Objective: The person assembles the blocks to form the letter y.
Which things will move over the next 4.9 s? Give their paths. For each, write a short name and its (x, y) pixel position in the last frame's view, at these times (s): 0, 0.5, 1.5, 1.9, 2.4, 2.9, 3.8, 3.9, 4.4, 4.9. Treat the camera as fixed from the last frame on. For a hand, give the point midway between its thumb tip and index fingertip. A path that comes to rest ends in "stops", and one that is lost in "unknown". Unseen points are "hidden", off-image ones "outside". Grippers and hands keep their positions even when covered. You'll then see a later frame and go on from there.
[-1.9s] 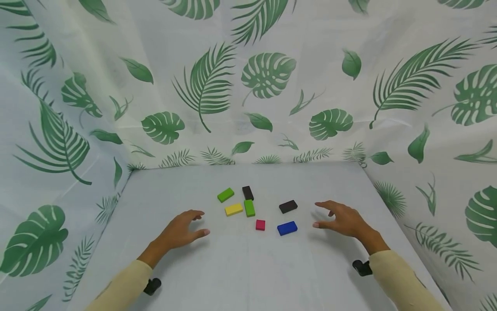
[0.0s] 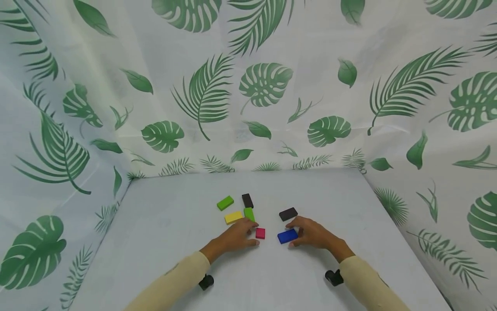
blue rectangular block: (287, 236) (288, 236) (287, 236) (286, 236) (285, 236) (282, 236) (279, 236) (279, 236) stops
left hand: (267, 235) (269, 235) (268, 237) (269, 242) stops
right hand: (295, 236) (294, 238) (294, 238) (293, 237) (291, 236) (289, 237) (286, 237) (286, 237) (284, 238) (282, 238)

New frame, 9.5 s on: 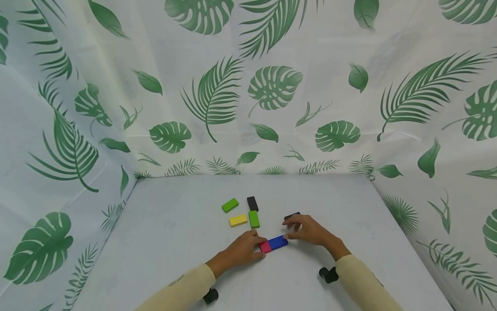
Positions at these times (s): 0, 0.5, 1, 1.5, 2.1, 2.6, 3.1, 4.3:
dark brown rectangular block: (293, 217) (294, 219) (294, 219) (294, 219) (293, 219) (295, 221) (296, 223) (298, 228)
right hand: (291, 231) (301, 220) (303, 220) (303, 221) (303, 220) (304, 222) (305, 224) (307, 229)

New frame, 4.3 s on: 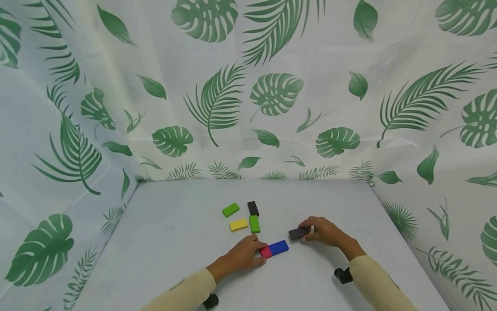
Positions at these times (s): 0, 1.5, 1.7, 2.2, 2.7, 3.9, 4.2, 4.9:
right hand: (308, 234) (304, 240) (303, 241) (303, 241) (302, 241) (294, 244) stops

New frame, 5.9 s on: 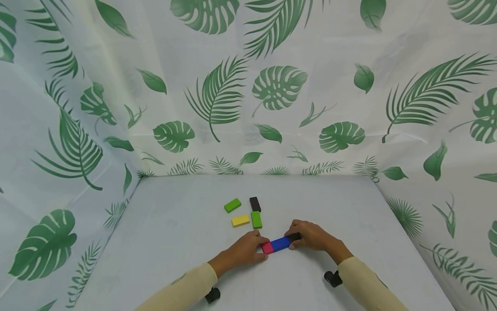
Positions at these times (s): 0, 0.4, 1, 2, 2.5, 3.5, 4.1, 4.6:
left hand: (277, 249) (274, 247) (266, 222) (264, 219) (264, 219) (264, 219) (265, 222) (268, 226)

